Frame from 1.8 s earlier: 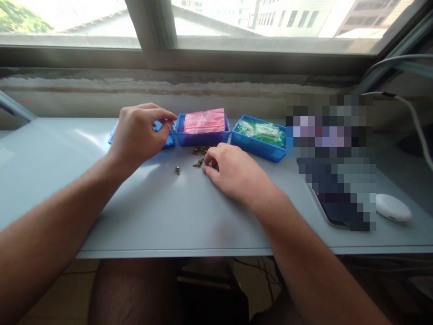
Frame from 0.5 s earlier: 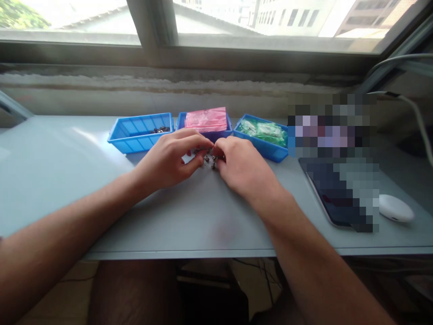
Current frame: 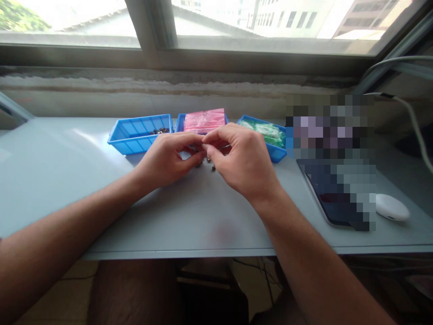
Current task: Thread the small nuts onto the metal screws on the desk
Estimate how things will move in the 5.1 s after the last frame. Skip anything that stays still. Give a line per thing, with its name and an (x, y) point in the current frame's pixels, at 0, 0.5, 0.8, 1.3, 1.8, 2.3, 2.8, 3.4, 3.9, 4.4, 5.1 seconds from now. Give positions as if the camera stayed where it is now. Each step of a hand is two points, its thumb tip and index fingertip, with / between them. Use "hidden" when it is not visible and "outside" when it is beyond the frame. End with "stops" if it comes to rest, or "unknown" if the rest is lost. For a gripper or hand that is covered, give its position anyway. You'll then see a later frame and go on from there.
left hand: (204, 154)/(213, 152) (204, 149)/(216, 146) (208, 151)/(218, 139) (211, 148)/(213, 148) (207, 149)/(209, 143) (208, 149)/(211, 150) (209, 145)/(212, 147) (208, 151)/(210, 148) (208, 157)/(209, 151) (211, 155)/(210, 140) (210, 152)/(210, 146)
right hand: (213, 146)/(201, 147) (216, 147)/(206, 147) (219, 147)/(205, 140) (216, 147)/(205, 147) (219, 146)/(208, 149) (216, 149)/(210, 152) (216, 151)/(207, 146) (213, 149)/(203, 150) (213, 154)/(207, 152) stops

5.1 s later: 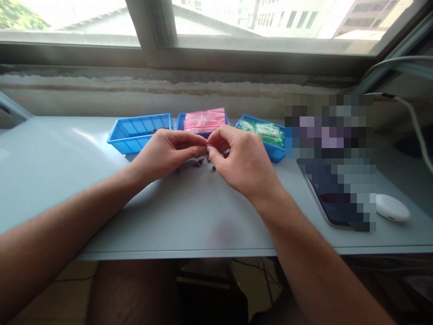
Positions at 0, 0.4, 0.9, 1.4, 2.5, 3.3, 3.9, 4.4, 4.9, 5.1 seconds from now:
left hand: (210, 152)/(210, 146) (211, 154)/(210, 143) (213, 148)/(209, 153) (209, 151)/(210, 146) (210, 149)/(211, 156) (210, 150)/(212, 146) (211, 153)/(214, 148) (214, 146)/(212, 148) stops

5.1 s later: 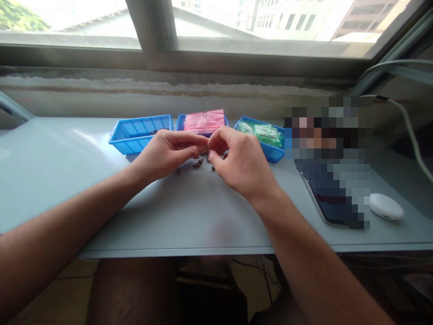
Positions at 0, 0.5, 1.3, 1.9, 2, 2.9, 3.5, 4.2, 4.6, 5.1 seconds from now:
small metal screw with nut: hidden hidden hidden hidden hidden hidden (210, 161) (209, 140) (208, 140) (209, 145)
left hand: (207, 151)/(211, 146) (211, 146)/(209, 153) (211, 152)/(212, 137) (211, 149)/(211, 144) (209, 149)/(210, 143) (214, 149)/(207, 143) (170, 123)/(173, 121) (206, 154)/(212, 146) (203, 148)/(209, 141) (206, 148)/(211, 145)
right hand: (215, 152)/(209, 153) (215, 149)/(209, 149) (216, 154)/(204, 144) (214, 150)/(206, 151) (215, 148)/(207, 149) (213, 149)/(209, 134) (212, 165)/(213, 163) (218, 146)/(207, 140) (213, 142)/(210, 140) (215, 151)/(212, 147)

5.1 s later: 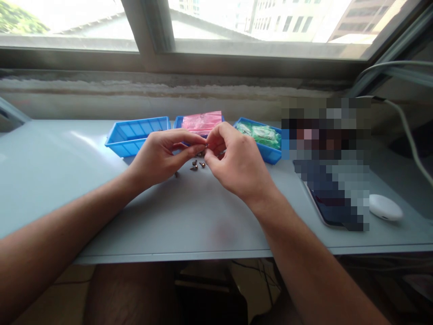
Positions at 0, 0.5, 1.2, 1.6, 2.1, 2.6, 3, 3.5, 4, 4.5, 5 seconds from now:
left hand: (203, 151)/(208, 147) (207, 143)/(204, 153) (203, 156)/(205, 153) (203, 155)/(206, 154) (208, 151)/(207, 156) (206, 156)/(207, 150) (206, 148)/(206, 151) (205, 156)/(206, 148) (208, 155)/(209, 139) (209, 153)/(209, 150) (208, 158)/(205, 149)

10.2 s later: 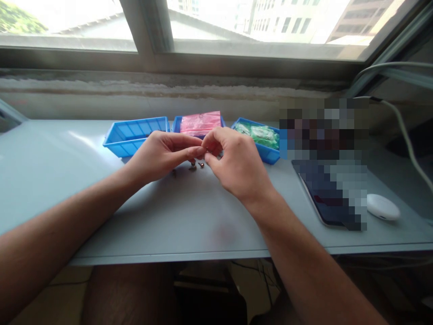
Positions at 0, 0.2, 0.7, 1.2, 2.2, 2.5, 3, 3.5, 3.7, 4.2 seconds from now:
small metal screw with nut: (204, 151) (203, 146) (205, 151) (206, 150) (205, 150) (206, 152) (205, 151) (201, 143) (201, 142) hidden
left hand: (209, 153)/(207, 148) (204, 155)/(204, 148) (206, 157)/(207, 147) (207, 156)/(208, 143) (202, 158)/(205, 152) (206, 159)/(206, 150) (208, 152)/(205, 154) (207, 151)/(203, 142) (207, 152)/(202, 141) (165, 128)/(165, 127)
right hand: (211, 153)/(204, 154) (210, 151)/(204, 153) (212, 156)/(204, 154) (211, 157)/(202, 151) (210, 153)/(202, 153) (212, 158)/(204, 153) (211, 153)/(203, 154) (210, 151)/(200, 152) (209, 152)/(199, 153) (211, 165)/(206, 160)

